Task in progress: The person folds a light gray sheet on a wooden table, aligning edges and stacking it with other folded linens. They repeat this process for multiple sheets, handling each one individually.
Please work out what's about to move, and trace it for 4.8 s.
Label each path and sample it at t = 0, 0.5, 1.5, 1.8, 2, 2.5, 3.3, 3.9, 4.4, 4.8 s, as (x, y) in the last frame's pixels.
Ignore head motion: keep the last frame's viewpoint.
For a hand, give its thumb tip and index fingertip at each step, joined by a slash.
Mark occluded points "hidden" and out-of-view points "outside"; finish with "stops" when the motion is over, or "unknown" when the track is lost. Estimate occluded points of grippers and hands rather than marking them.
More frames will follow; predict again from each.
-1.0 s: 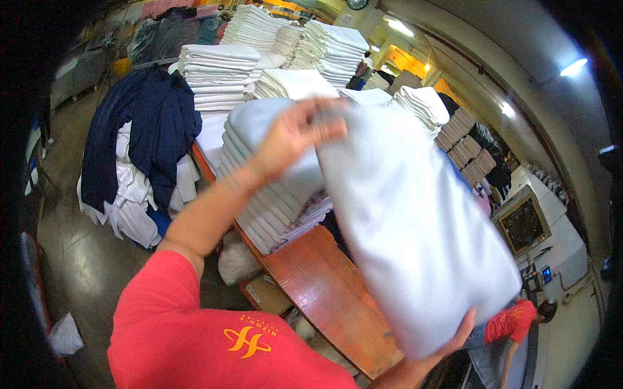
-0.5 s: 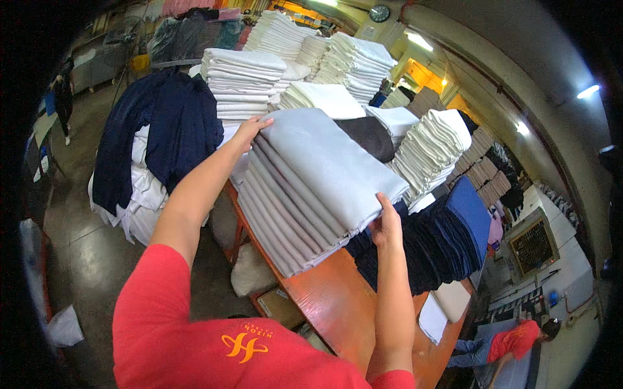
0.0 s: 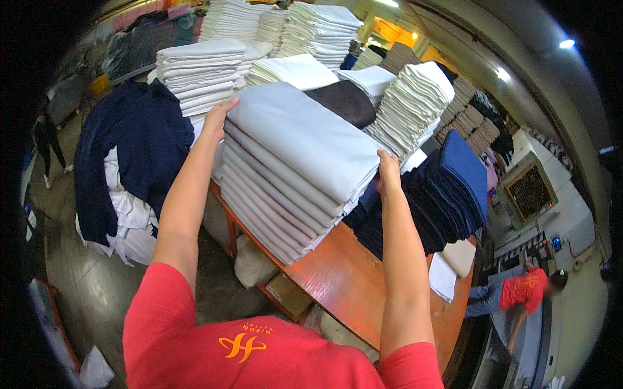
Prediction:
left hand: (237, 98)/(235, 102) (208, 193)/(205, 185) (349, 374)/(346, 372) outside outside outside outside outside (448, 353)/(443, 354) (407, 372)/(404, 374)
right hand: (380, 148)/(379, 151) (384, 172)/(383, 171) outside outside outside outside unknown

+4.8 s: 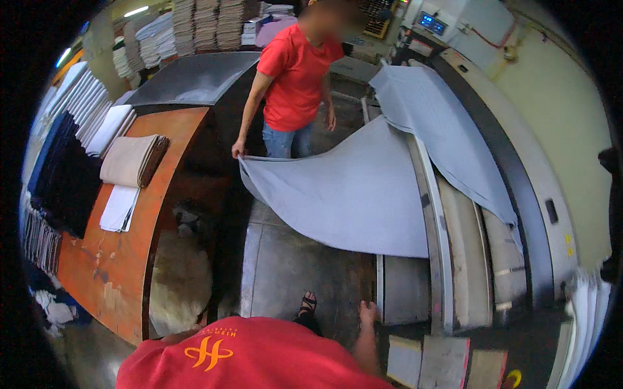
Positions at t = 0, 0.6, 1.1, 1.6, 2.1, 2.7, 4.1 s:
large unfolded light gray sheet: (365, 194) (365, 194) (380, 179) (389, 175) (344, 201) (235, 239) (267, 374)
left hand: (211, 325)/(212, 327) (301, 242)/(304, 249) (338, 262)/(332, 261) (358, 259)/(360, 254) (301, 275)/(314, 291) (216, 239)/(230, 242) (253, 305)/(260, 301)
right hand: (361, 299)/(368, 301) (379, 249)/(381, 257) (371, 242)/(371, 241) (378, 265)/(382, 252) (318, 258)/(337, 250) (307, 299)/(323, 275) outside

